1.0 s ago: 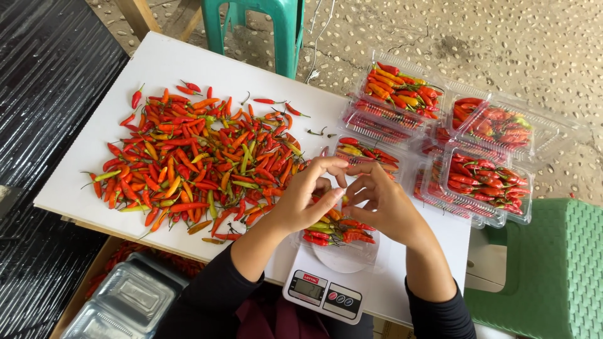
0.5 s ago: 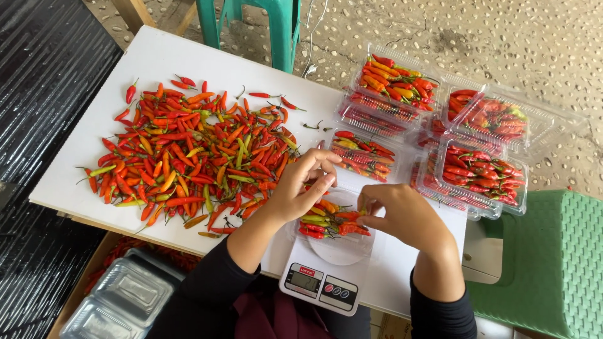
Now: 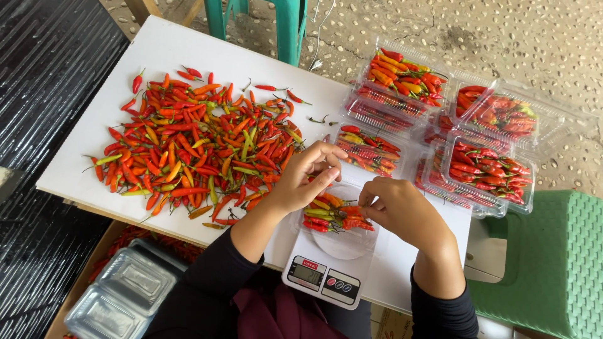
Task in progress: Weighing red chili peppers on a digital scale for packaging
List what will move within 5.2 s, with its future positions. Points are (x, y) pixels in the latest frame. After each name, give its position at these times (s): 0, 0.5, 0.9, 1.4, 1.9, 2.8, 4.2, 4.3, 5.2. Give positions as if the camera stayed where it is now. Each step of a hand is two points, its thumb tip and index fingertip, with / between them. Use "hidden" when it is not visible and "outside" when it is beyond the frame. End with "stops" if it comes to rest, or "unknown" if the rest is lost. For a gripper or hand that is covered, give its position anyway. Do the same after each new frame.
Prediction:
red chili pepper: hidden hidden hidden hidden (324, 199) (351, 234) hidden hidden (351, 235)
red chili pepper: hidden hidden hidden hidden hidden (308, 189) hidden hidden (327, 192)
left hand: (336, 171)/(345, 157) (332, 168)/(342, 155) (325, 171)/(345, 151) (333, 168)/(348, 157) (336, 163)/(345, 158) (310, 152)/(325, 155) (345, 183)/(351, 165) (348, 186)/(353, 165) (324, 200)/(357, 174)
right hand: (365, 212)/(363, 207) (362, 217)/(362, 215) (347, 198)/(346, 173) (325, 192)/(329, 188) (330, 207)/(327, 204) (368, 237)/(365, 236) (334, 218)/(329, 205) (335, 217)/(331, 207) (385, 226)/(382, 227)

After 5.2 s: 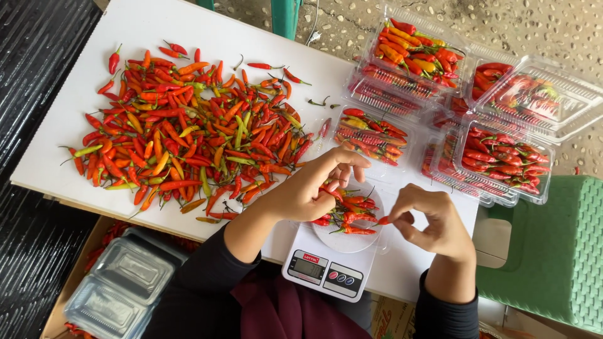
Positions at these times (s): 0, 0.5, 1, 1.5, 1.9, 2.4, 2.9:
small red chili pepper: (383, 220) (365, 221) (362, 223) hidden hidden hidden hidden
red chili pepper: (331, 186) (334, 187) (334, 188) (339, 197) (360, 206) (370, 226) (357, 224)
left hand: (327, 195)/(364, 167) (330, 191)/(364, 167) (332, 194)/(366, 168) (345, 203)/(371, 175) (360, 214)/(378, 188) (348, 187)/(356, 168) (345, 180)/(353, 166)
right hand: (394, 222)/(390, 224) (377, 225)/(372, 226) (369, 227)/(365, 226) (360, 218)/(368, 200) (352, 215)/(379, 195) (379, 232)/(382, 225) (366, 230)/(368, 230)

